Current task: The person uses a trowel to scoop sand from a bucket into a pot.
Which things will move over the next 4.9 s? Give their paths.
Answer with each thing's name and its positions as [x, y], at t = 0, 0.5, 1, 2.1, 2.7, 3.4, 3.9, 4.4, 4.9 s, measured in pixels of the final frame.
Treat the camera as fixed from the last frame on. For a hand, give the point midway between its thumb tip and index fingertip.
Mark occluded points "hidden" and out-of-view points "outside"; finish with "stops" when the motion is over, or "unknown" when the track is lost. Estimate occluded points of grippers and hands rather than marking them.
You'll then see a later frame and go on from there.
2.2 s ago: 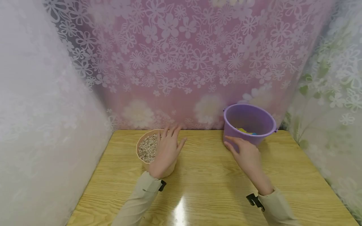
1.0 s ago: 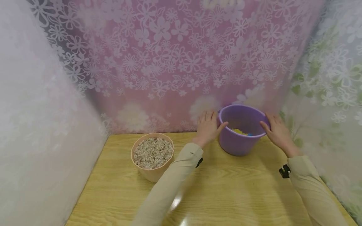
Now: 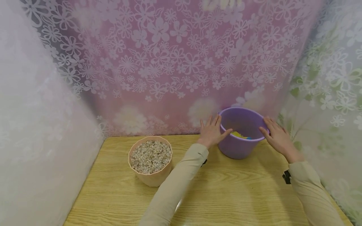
purple plastic bucket: [242, 132] [241, 133] [240, 135] [234, 141] [230, 143] [224, 147] [219, 149] [216, 151] [213, 152]
right hand: [265, 123] [265, 124] [265, 127] [258, 133] [254, 135] [249, 138] [244, 140] [240, 141] unknown

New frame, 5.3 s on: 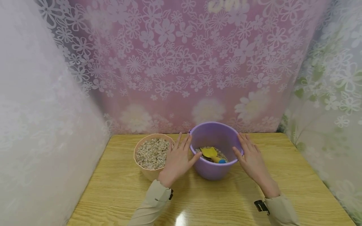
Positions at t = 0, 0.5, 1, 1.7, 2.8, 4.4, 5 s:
purple plastic bucket: [215, 150] [210, 150] [205, 151] [203, 151] [202, 153] stops
yellow trowel with blue-tipped handle: [214, 156] [214, 156] [214, 156] [214, 156] [214, 156] [191, 155] [197, 148]

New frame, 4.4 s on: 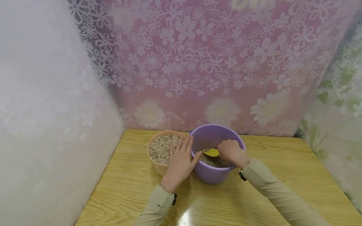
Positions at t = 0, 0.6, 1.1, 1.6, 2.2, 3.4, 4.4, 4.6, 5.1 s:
yellow trowel with blue-tipped handle: [216, 153] [220, 145] [220, 146] [220, 142] [217, 144] [214, 150] [214, 153] [214, 153] [219, 145]
right hand: [227, 154] [227, 145] [228, 144] [227, 139] [222, 136] [220, 145] [218, 150] [219, 149] [227, 144]

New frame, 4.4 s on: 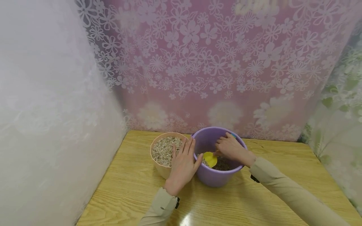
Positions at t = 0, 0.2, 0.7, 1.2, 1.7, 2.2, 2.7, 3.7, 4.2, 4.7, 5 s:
yellow trowel with blue-tipped handle: [215, 155] [216, 155] [221, 147] [224, 148] [224, 147] [218, 140] [195, 133] [180, 142] [187, 137] [197, 129] [211, 130]
right hand: [220, 152] [221, 152] [229, 147] [234, 148] [233, 147] [227, 141] [202, 134] [187, 140] [195, 133] [204, 122] [220, 128]

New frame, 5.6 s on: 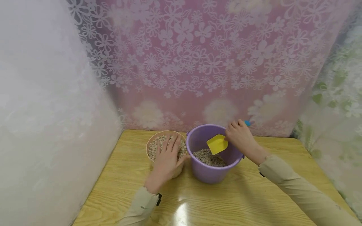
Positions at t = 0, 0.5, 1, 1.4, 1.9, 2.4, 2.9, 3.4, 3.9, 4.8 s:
yellow trowel with blue-tipped handle: [225, 139] [217, 141] [214, 145] [214, 151] [214, 156] [211, 154] [214, 149] [219, 145] [221, 144] [215, 136]
left hand: [189, 145] [200, 146] [199, 145] unknown
right hand: [232, 136] [222, 132] [217, 137] [217, 142] [219, 152] [216, 152] [220, 147] [227, 145] [230, 145] [224, 139]

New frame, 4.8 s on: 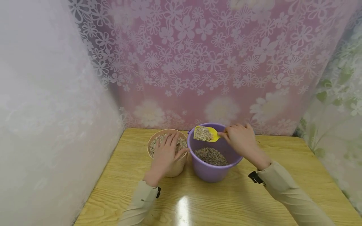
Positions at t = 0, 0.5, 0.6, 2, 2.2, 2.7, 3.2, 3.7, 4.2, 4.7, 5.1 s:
yellow trowel with blue-tipped handle: [217, 134] [187, 137] [185, 137] [180, 141] [182, 140] [186, 127] [202, 123] [224, 132] [220, 136] [211, 140] [211, 142]
left hand: [187, 140] [157, 147] stops
right hand: [225, 137] [195, 136] [192, 136] [188, 139] [190, 136] [194, 121] [212, 123] [233, 131] [227, 130] [215, 132] [213, 134]

